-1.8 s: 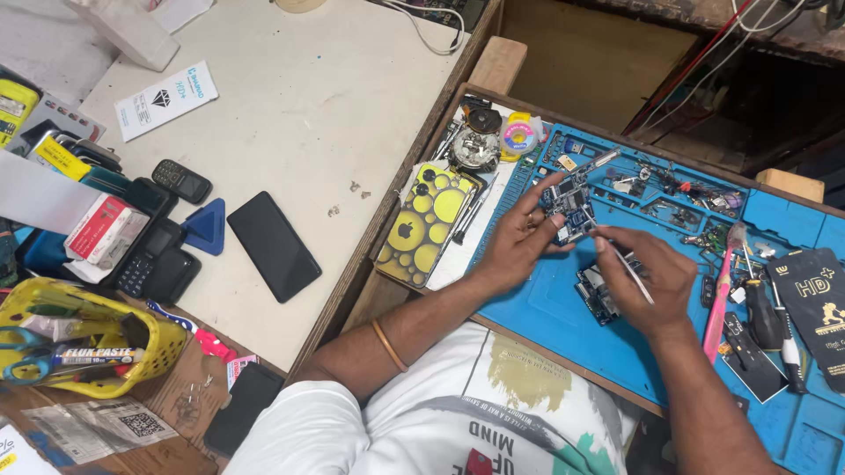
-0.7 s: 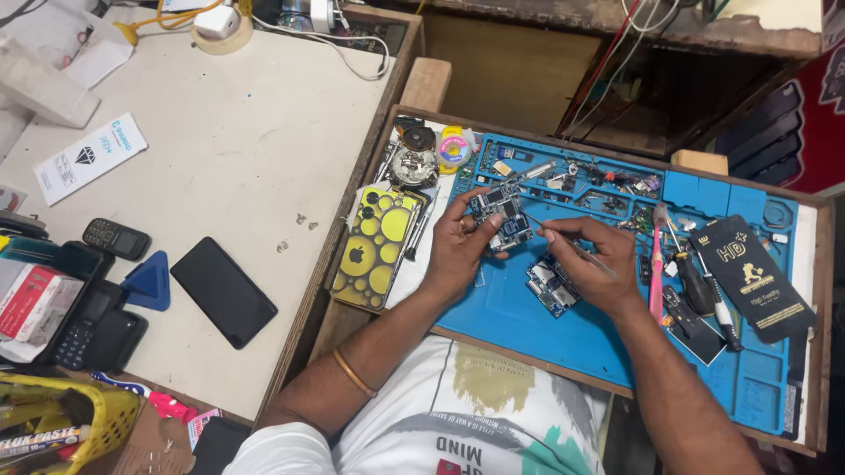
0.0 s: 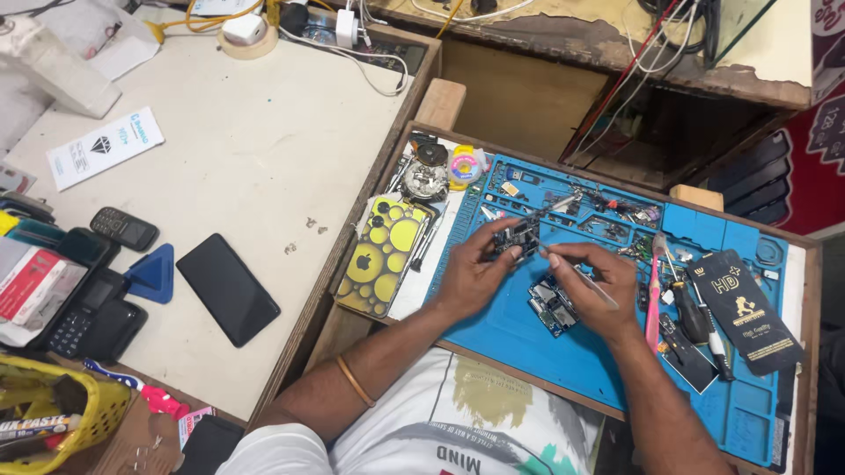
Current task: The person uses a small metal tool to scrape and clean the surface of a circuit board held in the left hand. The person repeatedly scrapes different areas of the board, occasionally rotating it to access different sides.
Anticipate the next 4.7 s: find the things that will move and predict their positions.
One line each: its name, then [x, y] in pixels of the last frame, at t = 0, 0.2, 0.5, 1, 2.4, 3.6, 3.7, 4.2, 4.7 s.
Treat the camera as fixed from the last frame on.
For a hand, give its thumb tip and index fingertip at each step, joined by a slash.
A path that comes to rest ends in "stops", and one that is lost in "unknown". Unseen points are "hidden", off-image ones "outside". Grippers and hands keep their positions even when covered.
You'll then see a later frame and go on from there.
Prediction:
left hand: [519, 254]/[519, 222] [517, 253]/[521, 224] [517, 252]/[525, 228] [515, 254]/[519, 226] [512, 247]/[510, 212] [510, 245]/[512, 217] [512, 246]/[512, 217] [512, 246]/[514, 219] [504, 237]/[505, 214]

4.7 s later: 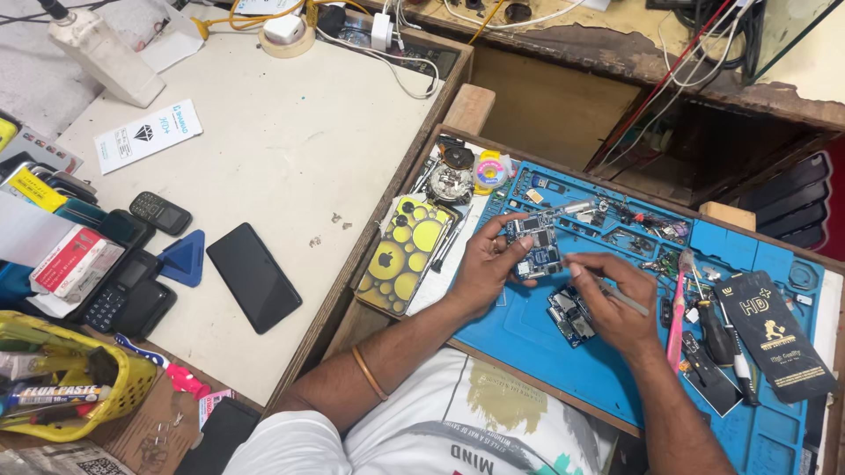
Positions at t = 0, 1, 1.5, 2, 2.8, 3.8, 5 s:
thin metal scraping tool: [607, 288] [598, 295] [603, 293] [616, 288] [577, 289] [595, 279] [581, 290]
right hand: [575, 267]/[571, 256] [562, 274]/[561, 262] [564, 273]/[563, 260] [579, 269]/[577, 257] [557, 273]/[555, 253] [573, 265]/[572, 251] [561, 277]/[562, 264]

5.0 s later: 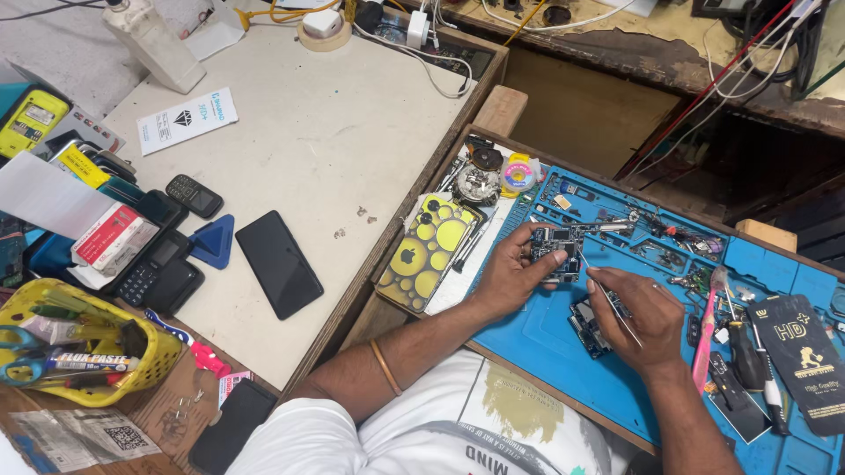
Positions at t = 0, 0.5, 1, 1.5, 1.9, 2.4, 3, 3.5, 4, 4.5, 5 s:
thin metal scraping tool: [611, 301] [612, 301] [611, 302] [614, 300] [624, 298] [617, 301] [626, 297] [622, 299] [627, 306] [639, 304] [636, 303]
left hand: [561, 256]/[559, 234] [561, 256]/[561, 233] [561, 256]/[559, 233] [557, 254]/[556, 231] [558, 253]/[557, 234] [560, 253]/[560, 234] [561, 254]/[560, 233] [561, 257]/[560, 234] [570, 265]/[571, 246] stops
right hand: [591, 286]/[593, 272] [592, 286]/[595, 272] [591, 285]/[594, 272] [594, 283]/[597, 272] [600, 281]/[604, 269] [593, 284]/[596, 273] [602, 279]/[605, 266] [597, 282]/[601, 271] [602, 284]/[605, 275] stops

